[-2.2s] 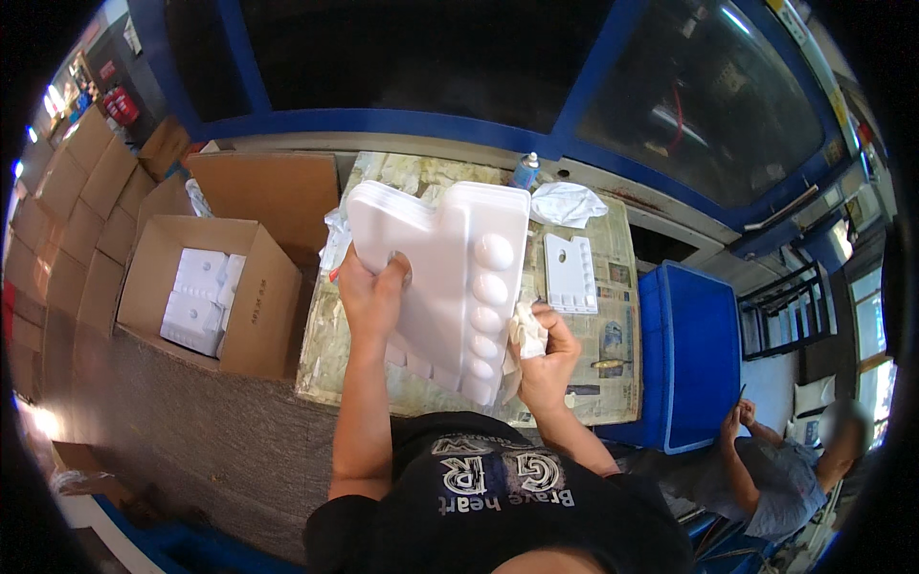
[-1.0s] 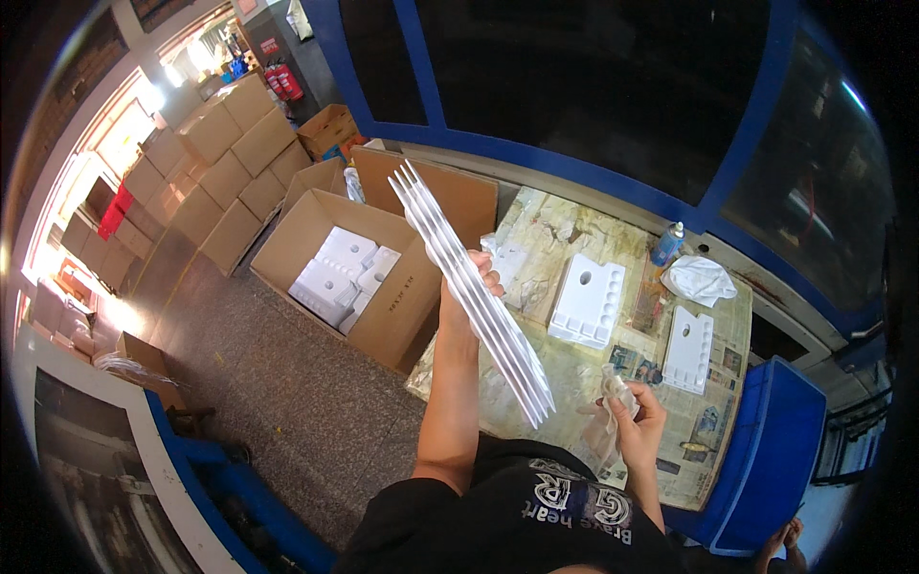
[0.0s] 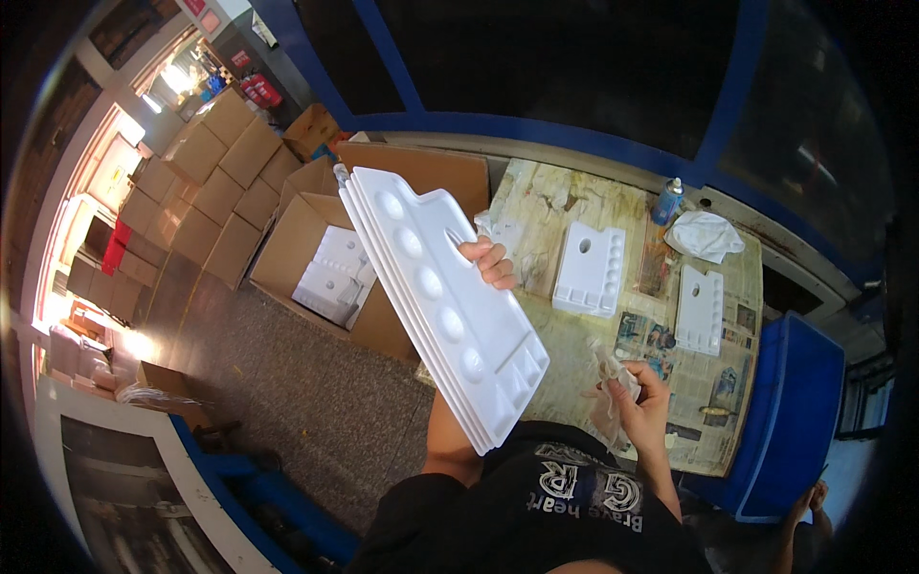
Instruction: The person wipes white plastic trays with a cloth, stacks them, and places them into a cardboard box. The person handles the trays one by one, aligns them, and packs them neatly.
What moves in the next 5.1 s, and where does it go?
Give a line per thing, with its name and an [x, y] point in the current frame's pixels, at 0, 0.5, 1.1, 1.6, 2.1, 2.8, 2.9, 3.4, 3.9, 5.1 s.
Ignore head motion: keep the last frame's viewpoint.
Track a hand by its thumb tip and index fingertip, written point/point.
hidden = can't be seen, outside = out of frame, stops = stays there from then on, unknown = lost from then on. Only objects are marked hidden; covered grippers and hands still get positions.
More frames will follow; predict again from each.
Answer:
small stack of white palette trays: [452, 304] [442, 316] [442, 312] [466, 315] [463, 328] [480, 332] [479, 331] [485, 279] [618, 292] [608, 383]
off-white wiping cloth: [612, 390] [607, 393] [623, 371] [454, 358] [613, 318] [505, 408] [519, 406] [649, 325] [645, 370] [632, 447]
left hand: [485, 246]/[472, 259] [490, 248]/[487, 256] [459, 239]/[464, 249] [471, 270]/[477, 283] [479, 261]/[491, 275] [492, 267]/[500, 283] [488, 264]/[499, 280] [476, 246]/[488, 247] [600, 275]/[564, 251] [595, 379]/[581, 367]
right hand: [610, 382]/[613, 371] [605, 381]/[608, 370] [628, 359]/[615, 354] [432, 397]/[397, 373] [618, 329]/[628, 308] [535, 412]/[517, 390] [542, 408]/[524, 388] [652, 321]/[655, 302] [614, 350]/[633, 322] [627, 420]/[626, 427]

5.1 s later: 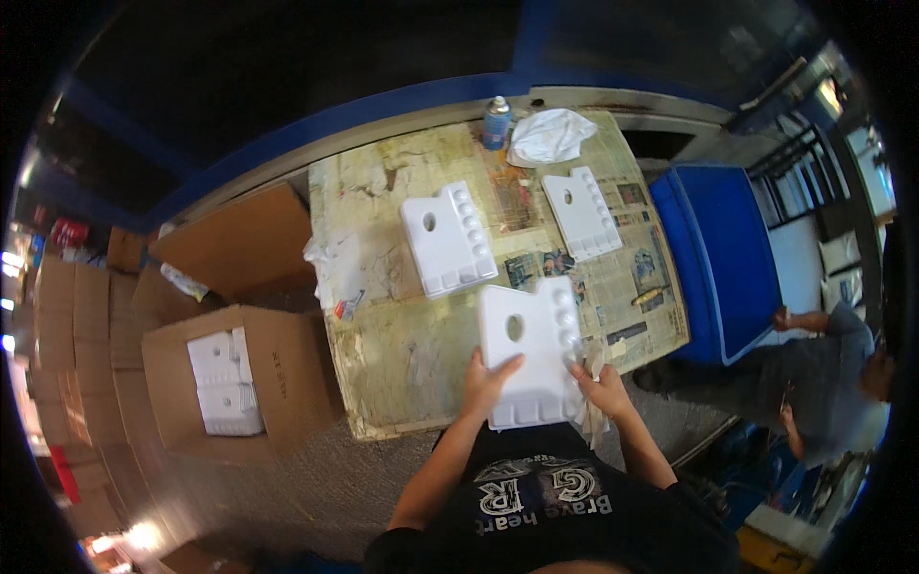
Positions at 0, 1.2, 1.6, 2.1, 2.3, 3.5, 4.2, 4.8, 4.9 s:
small stack of white palette trays: [534, 354] [449, 238] [449, 238] [449, 238] [449, 238] hidden hidden hidden hidden
off-white wiping cloth: [593, 395] [510, 251] stops
small stack of white palette trays: [582, 214] [582, 214] [571, 220] [582, 243] [552, 329] [448, 234] stops
left hand: [519, 356]/[496, 346] [436, 386]/[416, 379] [480, 402]/[467, 395] [525, 347]/[501, 328] [531, 348]/[509, 324] [424, 267]/[401, 261] [376, 387]/[360, 385] [412, 371]/[396, 370] [411, 376]/[394, 374]
right hand: [573, 371]/[575, 373] [544, 253]/[563, 243] [578, 235]/[614, 228] [589, 274]/[594, 262] [564, 341]/[563, 324] [470, 251]/[487, 225] unknown

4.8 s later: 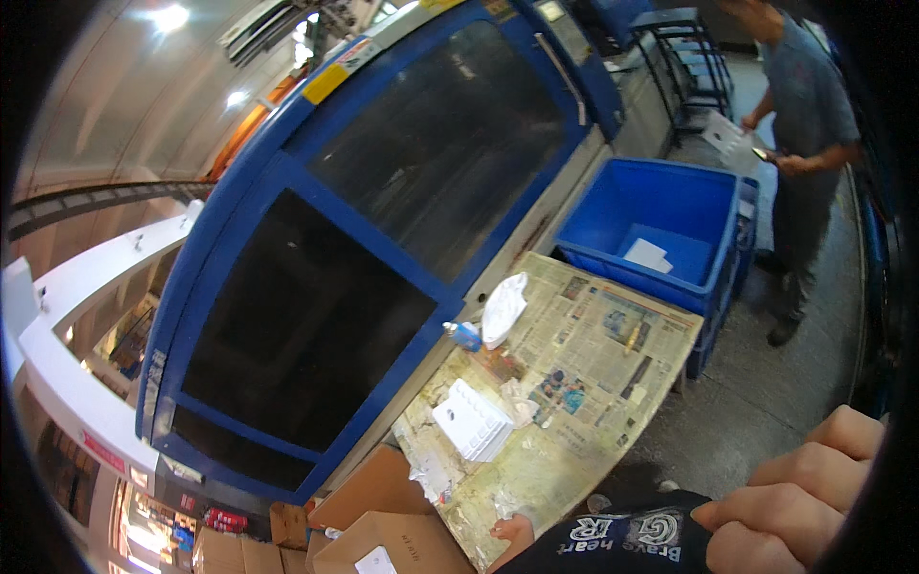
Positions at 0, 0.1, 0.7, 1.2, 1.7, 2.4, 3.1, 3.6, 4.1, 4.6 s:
left hand: [513, 516]/[500, 521] [515, 520]/[501, 524] [493, 514]/[482, 520] [473, 509]/[463, 507] [481, 476]/[470, 475] [584, 414]/[576, 416] [692, 414]/[682, 423] [732, 326]/[728, 337] [720, 341]/[717, 350] [721, 374]/[718, 382]
right hand: [752, 540]/[760, 514] [750, 551]/[757, 524] outside/[763, 548] unknown

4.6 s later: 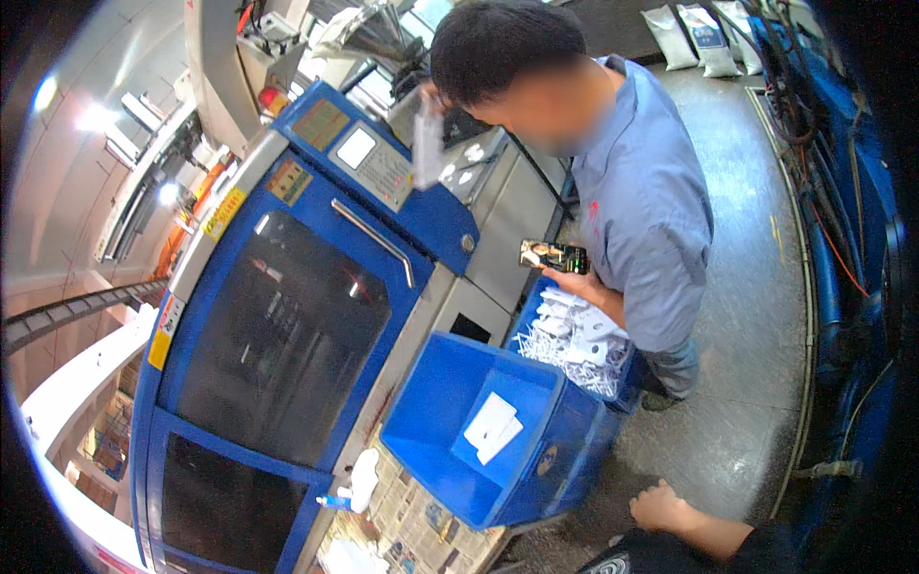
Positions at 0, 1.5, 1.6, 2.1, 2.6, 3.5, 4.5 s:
small stack of white palette trays: [492, 428] [492, 428] [492, 428] [492, 428] [515, 427] [365, 455] outside
left hand: [536, 564]/[539, 565] outside outside [450, 547]/[441, 546] [433, 512]/[419, 511] [375, 510]/[392, 488] outside
right hand: [639, 516]/[641, 510] [501, 529]/[500, 499] [502, 531]/[502, 500] [503, 473]/[526, 477] [521, 408]/[532, 405] [395, 462]/[384, 453] outside

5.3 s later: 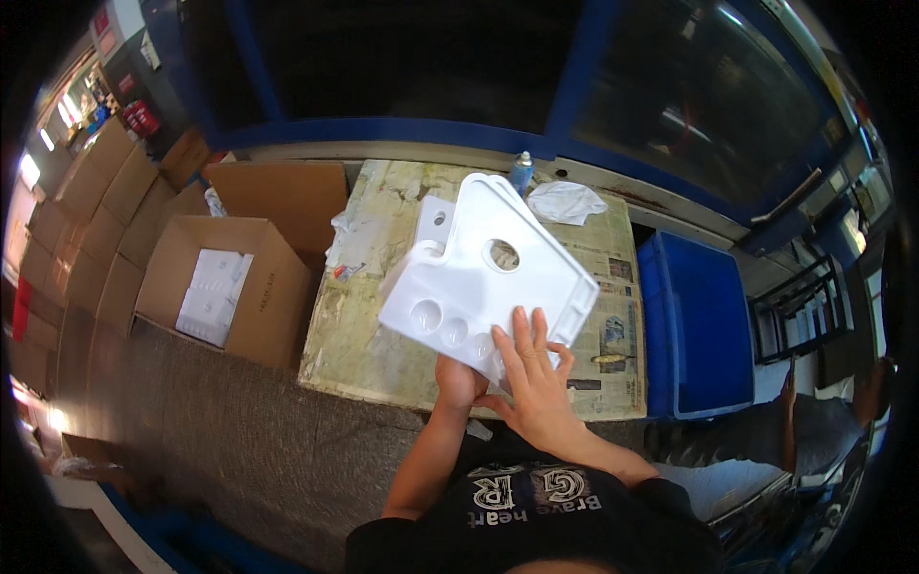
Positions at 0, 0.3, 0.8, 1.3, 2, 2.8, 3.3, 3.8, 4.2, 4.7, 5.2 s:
small stack of white palette trays: [491, 280] [534, 286] [517, 357] [499, 363] [580, 242] [579, 250] [581, 275] [586, 283] [595, 281] [589, 284] [587, 304]
left hand: [437, 332]/[464, 299] [518, 372]/[540, 311] [499, 357]/[482, 329] [479, 368]/[461, 355] [562, 254]/[541, 231] [562, 261]/[544, 240] [526, 258]/[553, 245] [529, 264]/[562, 249] [523, 271]/[562, 255] [527, 269]/[566, 255] [539, 268]/[566, 261]
right hand: [488, 399]/[496, 334] [525, 389]/[540, 327] [532, 393]/[536, 371] [499, 379]/[511, 368] [634, 294]/[647, 257] [639, 299]/[664, 258] [637, 310]/[657, 272] [641, 321]/[659, 292] [649, 326]/[669, 297] [646, 321]/[668, 291] [638, 323]/[652, 295]

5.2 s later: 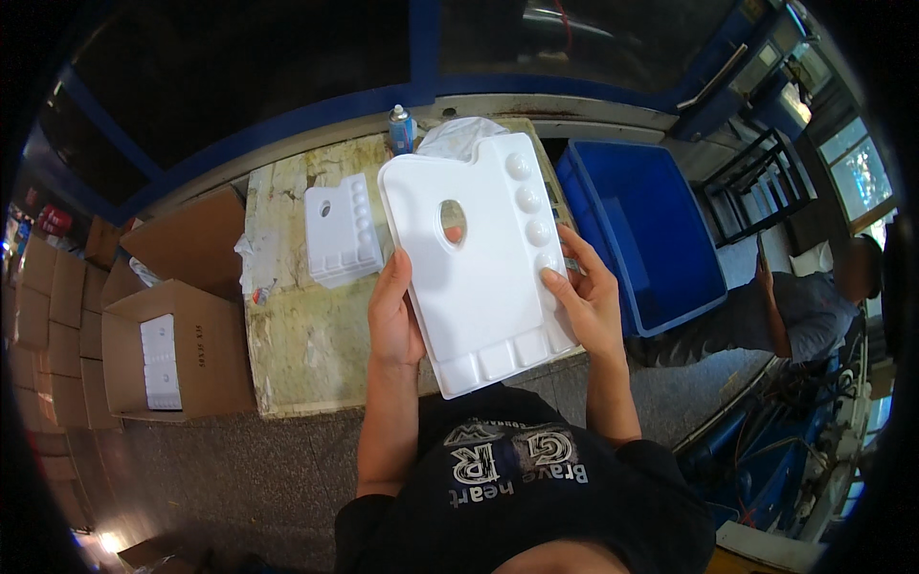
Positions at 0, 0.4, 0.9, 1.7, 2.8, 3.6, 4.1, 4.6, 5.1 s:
small stack of white palette trays: [481, 263] [483, 283] [482, 284] [440, 344] hidden hidden hidden hidden hidden
tall stack of white palette trays: [343, 232] [343, 232] [343, 232] [343, 232] [337, 228] [287, 356] [301, 384] [219, 356] [190, 364]
left hand: [395, 252]/[431, 228] [409, 238]/[440, 235] [414, 234]/[448, 242] [415, 336]/[405, 327] [320, 241]/[319, 251] [295, 391]/[287, 357] [298, 397]/[284, 366] [224, 367]/[244, 352] [210, 378]/[233, 355]
right hand: [544, 272]/[559, 229] [526, 281]/[524, 262] [520, 289]/[518, 274] [469, 342]/[470, 329] [345, 237]/[374, 244] [317, 398]/[335, 335] [329, 394]/[339, 347] [231, 410]/[252, 343] [223, 407]/[218, 345]

